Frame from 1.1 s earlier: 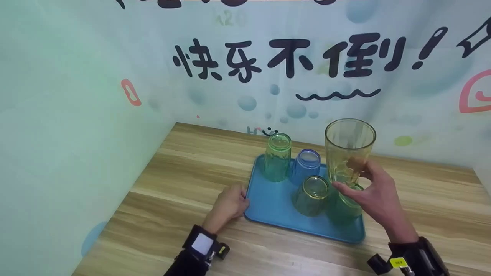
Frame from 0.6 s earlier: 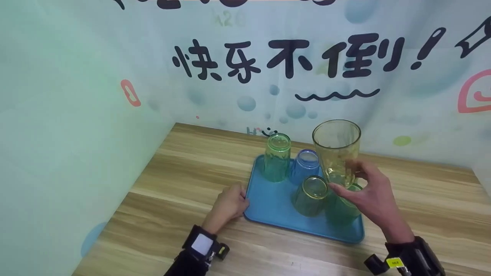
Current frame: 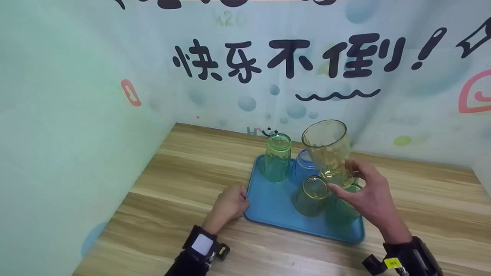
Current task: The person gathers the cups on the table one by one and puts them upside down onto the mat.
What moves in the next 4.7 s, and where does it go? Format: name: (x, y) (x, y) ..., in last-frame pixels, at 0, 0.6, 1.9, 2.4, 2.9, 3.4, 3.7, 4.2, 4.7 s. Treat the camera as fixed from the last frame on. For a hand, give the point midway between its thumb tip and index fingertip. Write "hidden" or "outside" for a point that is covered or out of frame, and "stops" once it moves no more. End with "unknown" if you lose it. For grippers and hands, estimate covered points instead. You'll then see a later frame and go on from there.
tall amber transparent cup: (330, 156) (326, 156) (313, 162) (308, 165) (304, 169) (299, 173) (297, 175) (293, 179) (290, 183)
right hand: (334, 170) (334, 169) (330, 170) (327, 170) (323, 173) (317, 173) (315, 172) (306, 171) (301, 171)

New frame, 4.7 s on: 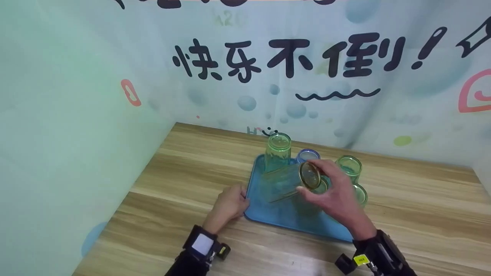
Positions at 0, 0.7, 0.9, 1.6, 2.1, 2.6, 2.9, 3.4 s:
tall amber transparent cup: (290, 182) (286, 185) (284, 185) (281, 186) (278, 186) stops
right hand: (301, 170) (294, 169) (293, 169) (287, 168) (282, 168) stops

